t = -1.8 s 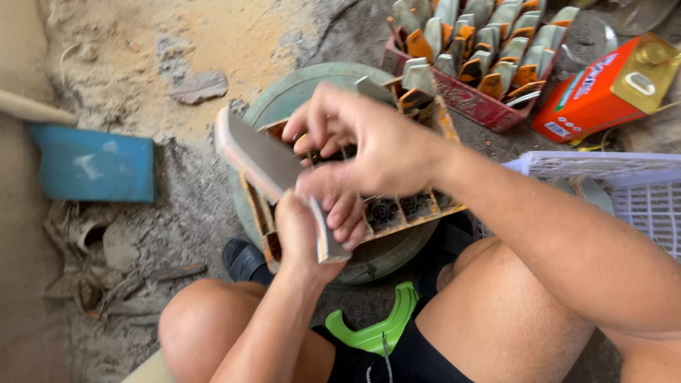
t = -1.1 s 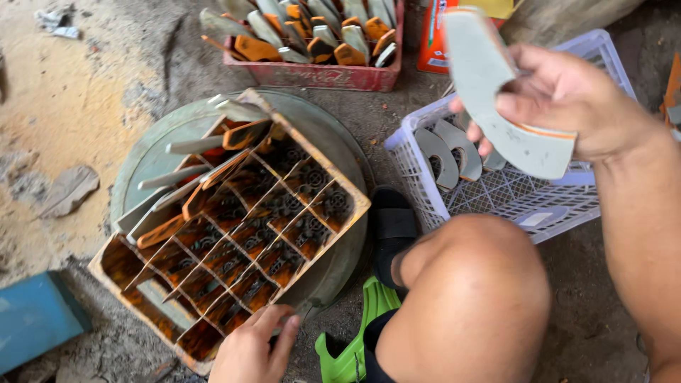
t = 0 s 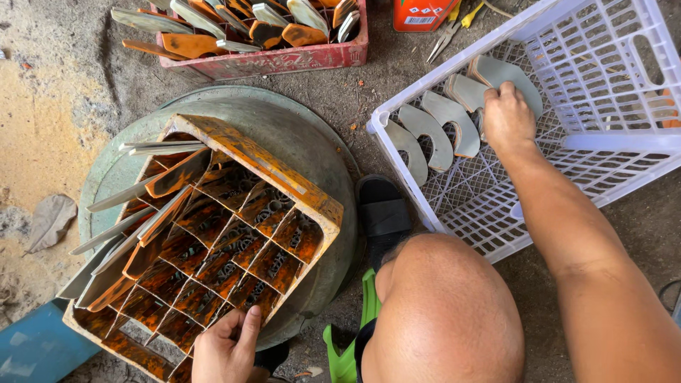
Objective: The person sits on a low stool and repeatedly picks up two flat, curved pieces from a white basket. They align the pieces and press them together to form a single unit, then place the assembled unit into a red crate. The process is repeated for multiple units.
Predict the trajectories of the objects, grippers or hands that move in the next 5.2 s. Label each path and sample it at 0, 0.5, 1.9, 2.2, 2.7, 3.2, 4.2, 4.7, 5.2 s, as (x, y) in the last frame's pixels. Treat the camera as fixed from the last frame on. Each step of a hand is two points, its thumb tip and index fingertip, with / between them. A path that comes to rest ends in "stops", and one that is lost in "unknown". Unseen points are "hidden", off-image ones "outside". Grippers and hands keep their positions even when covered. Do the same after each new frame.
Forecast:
grey and orange layered curved unit: (509, 77) (511, 76) (505, 59) hidden hidden hidden hidden hidden hidden
flat curved grey piece: (168, 150) (168, 150) (168, 150) (168, 150) (168, 150) (149, 139) (23, 256) outside outside
flat curved orange piece: (179, 173) (179, 173) (179, 173) (179, 173) (179, 173) (165, 160) (11, 284) outside outside
left hand: (255, 309)/(252, 333) (255, 310)/(255, 334) (262, 307)/(256, 329) (253, 311)/(256, 325) (274, 333)/(256, 327) (284, 363)/(259, 352) (193, 371)/(194, 371) outside outside
right hand: (491, 109)/(492, 97) (488, 112)/(496, 98) (487, 100)/(512, 92) (470, 58)/(493, 68) (167, 194)/(102, 170) (185, 157)/(163, 143) (20, 257)/(12, 235) outside outside

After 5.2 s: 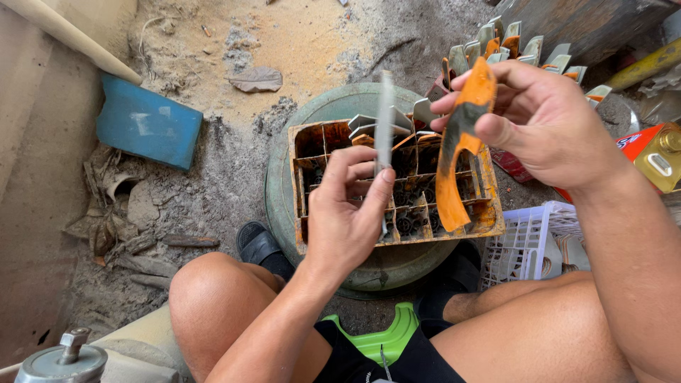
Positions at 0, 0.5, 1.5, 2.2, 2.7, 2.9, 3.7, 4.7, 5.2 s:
flat curved grey piece: (384, 144) (410, 150) (408, 163) (415, 165) (406, 170) (404, 168) (410, 163) (420, 181) (428, 174)
flat curved orange piece: (460, 138) (426, 150) (415, 163) (420, 165) (410, 170) (408, 168) (418, 163) (425, 181) (437, 174)
left hand: (388, 178)/(375, 160) (408, 181)/(397, 156) (409, 182)/(403, 161) (410, 192)/(418, 185) (402, 188)/(411, 188) (404, 192)/(412, 193) (404, 191)/(407, 193) (417, 204)/(427, 217) (422, 202)/(424, 210)
right hand: (486, 129)/(459, 93) (428, 152)/(416, 112) (408, 146)/(411, 124) (412, 170)/(414, 83) (402, 173)/(404, 88) (403, 182)/(409, 82) (411, 130)/(395, 120) (401, 177)/(406, 105) (484, 72)/(427, 86)

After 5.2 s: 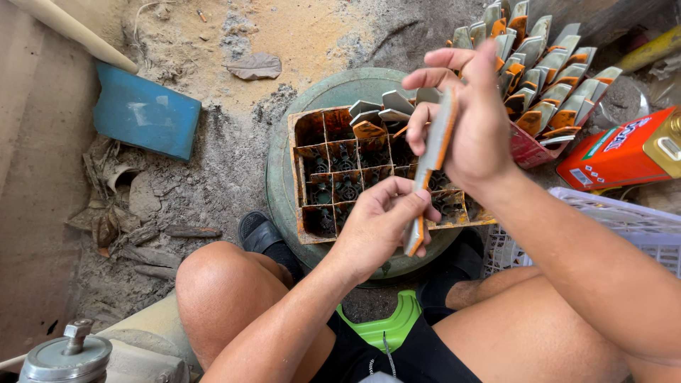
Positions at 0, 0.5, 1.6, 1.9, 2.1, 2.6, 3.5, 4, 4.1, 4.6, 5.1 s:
flat curved grey piece: (430, 162) (425, 175) (362, 130) (360, 143) (362, 147) (391, 150) (394, 153) (398, 157) (393, 157) (404, 172) (404, 167)
flat curved orange piece: (439, 162) (431, 175) (369, 131) (364, 143) (371, 147) (399, 149) (402, 153) (402, 157) (398, 157) (408, 171) (409, 167)
flat curved grey piece: hidden hidden (477, 80) (494, 42) (476, 64) (408, 149) (407, 153) (406, 157) (402, 157) (412, 171) (413, 167)
left hand: (424, 191)/(426, 199) (404, 176)/(421, 223) (382, 158)/(388, 132) (363, 156)/(372, 161) (376, 163)/(387, 167) (394, 171)/(396, 158) (398, 172)/(399, 156) (407, 179)/(406, 161) (407, 178)/(409, 164) (408, 186)/(411, 174) (411, 183)/(412, 172)
right hand: (488, 52)/(429, 70) (450, 41)/(429, 115) (489, 68)/(494, 71) (482, 18)/outside (451, 59)/(465, 19) (407, 138)/(393, 96) (404, 142)/(392, 100) (401, 142)/(395, 94) (400, 168)/(396, 76) (403, 179)/(394, 95) (399, 132)/(386, 107)

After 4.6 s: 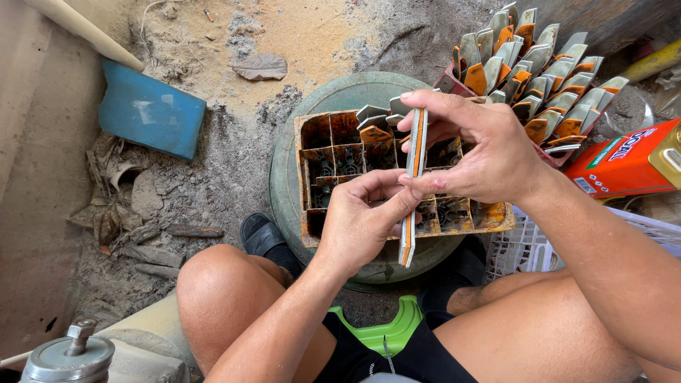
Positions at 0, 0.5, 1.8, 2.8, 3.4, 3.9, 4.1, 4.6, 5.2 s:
flat curved grey piece: (411, 176) (411, 171) (414, 169) (407, 172) (425, 165) (405, 163) (424, 164) (454, 161) (413, 145)
flat curved orange piece: (415, 176) (416, 171) (419, 172) (411, 172) (430, 166) (409, 163) (428, 165) (461, 164) (417, 147)
flat curved grey piece: (419, 176) (420, 171) (426, 173) (416, 172) (435, 166) (415, 163) (432, 165) (467, 165) (422, 148)
left hand: (414, 190)/(417, 178) (418, 188)/(418, 176) (387, 161)/(419, 204) (389, 170)/(414, 210) (407, 153)/(429, 200) (401, 154)/(417, 205) (407, 160)/(421, 208) (418, 160)/(432, 209) (411, 146)/(427, 185)
right hand: (410, 183)/(404, 98) (408, 136)/(395, 110) (440, 125)/(407, 112) (464, 51)/(411, 119) (454, 19)/(435, 106) (514, 31)/(448, 82) (540, 29)/(466, 78) (577, 20)/(482, 89) (489, 48)/(450, 61)

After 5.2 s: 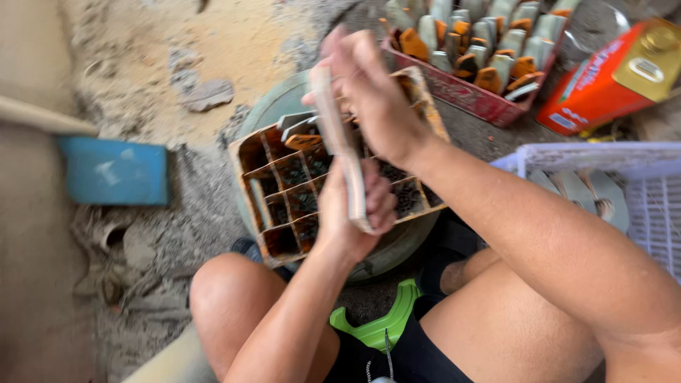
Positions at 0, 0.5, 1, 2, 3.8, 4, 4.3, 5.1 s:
flat curved grey piece: (340, 151) (491, 142) (604, 222) (579, 222) hidden hidden hidden hidden
flat curved orange piece: (345, 151) (488, 148) (600, 223) (576, 223) hidden hidden hidden hidden
flat curved grey piece: (350, 151) (495, 136) (606, 219) (581, 220) hidden hidden hidden hidden
left hand: (341, 151)/(364, 187) (374, 248)/(375, 250) (358, 257)/(345, 266) (364, 247)/(346, 266) (370, 263)/(351, 256) (367, 268)/(346, 255) (369, 280)/(347, 263) (369, 287)/(347, 264)
right hand: (331, 61)/(327, 70) (535, 171)/(536, 131) (606, 235)/(624, 230) (580, 239)/(604, 234) unknown

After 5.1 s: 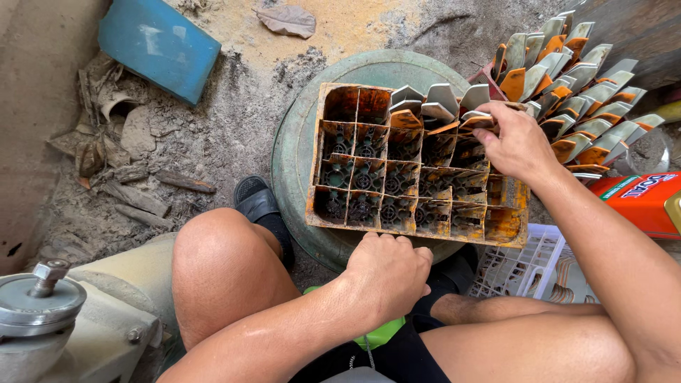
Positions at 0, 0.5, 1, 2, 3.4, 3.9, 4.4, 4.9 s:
flat curved grey piece: (476, 115) (480, 120) (476, 114) (497, 150) (489, 126) (486, 145) (475, 148) (479, 152)
flat curved orange piece: (476, 124) (481, 127) (477, 122) (521, 163) (506, 137) (503, 149) (488, 149) (492, 153)
left hand: (426, 296)/(405, 262) (428, 294)/(409, 261) (427, 293)/(407, 261) (479, 191)/(471, 181) (480, 167)/(478, 143) (487, 179)/(479, 148) (479, 189)/(482, 173) (482, 196)/(480, 177)
right hand: (477, 133)/(478, 110) (485, 138)/(475, 114) (492, 116)/(470, 97) (580, 169)/(605, 107) (519, 138)/(533, 62) (523, 124)/(546, 47) (477, 163)/(520, 55) (504, 172)/(508, 63)

